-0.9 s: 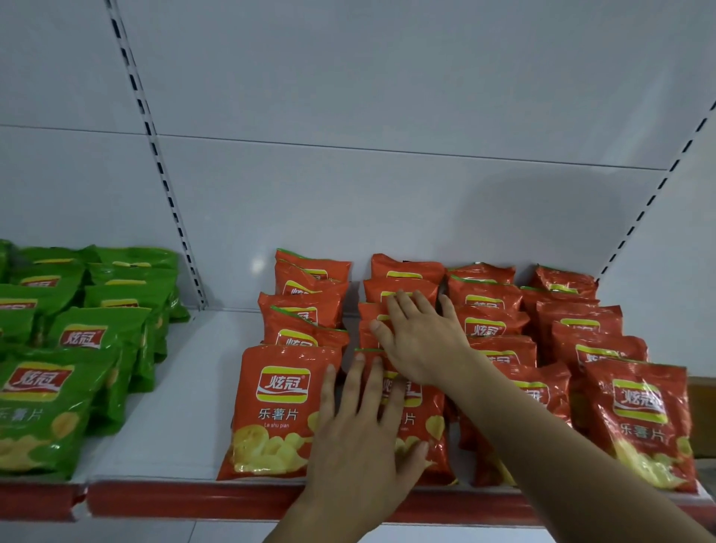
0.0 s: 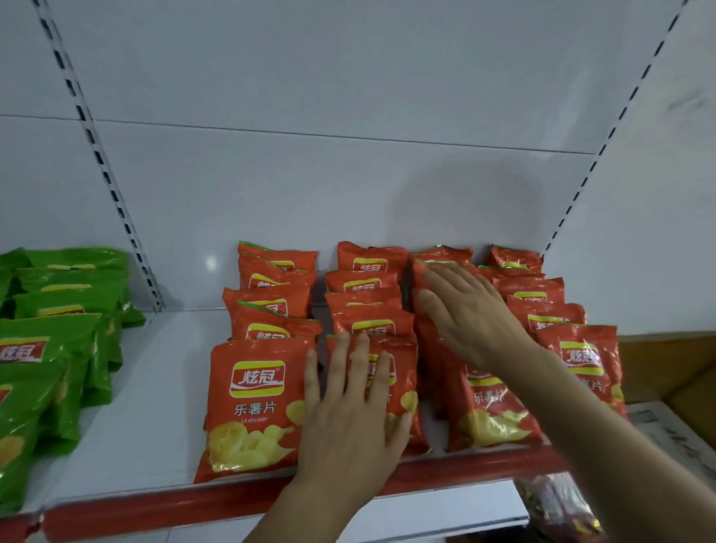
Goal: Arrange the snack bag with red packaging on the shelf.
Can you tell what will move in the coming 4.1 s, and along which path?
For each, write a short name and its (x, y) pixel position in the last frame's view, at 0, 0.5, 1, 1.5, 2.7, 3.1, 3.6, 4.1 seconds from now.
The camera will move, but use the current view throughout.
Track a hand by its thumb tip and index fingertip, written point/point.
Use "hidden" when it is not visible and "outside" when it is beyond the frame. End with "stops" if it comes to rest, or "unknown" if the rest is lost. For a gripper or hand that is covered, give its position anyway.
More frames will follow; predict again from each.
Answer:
left hand: (404, 414)/(378, 364) (450, 397)/(441, 362) (484, 413)/(450, 365) (481, 412)/(457, 368) (530, 401)/(506, 364) (564, 394)/(539, 357) (574, 403)/(546, 356) (587, 401)/(553, 354)
right hand: (425, 292)/(423, 268) (457, 382)/(456, 348) (478, 358)/(450, 327) (451, 322)/(442, 295) (551, 365)/(546, 327) (572, 348)/(561, 310) (553, 319)/(528, 293) (544, 296)/(520, 274)

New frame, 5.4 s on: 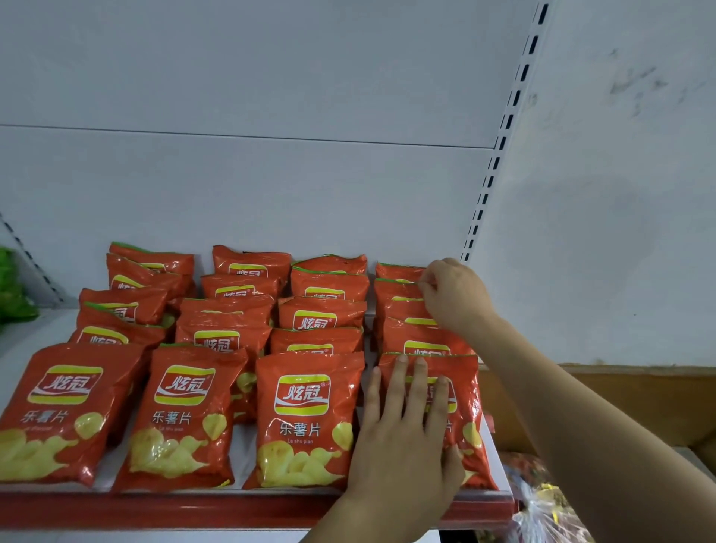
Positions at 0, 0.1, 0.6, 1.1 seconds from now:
left hand: (449, 447)/(431, 389) (450, 446)/(430, 387) (454, 441)/(428, 386) (452, 427)/(427, 371)
right hand: (431, 285)/(427, 290) (436, 283)/(432, 288) (409, 302)/(412, 279) (424, 301)/(432, 275)

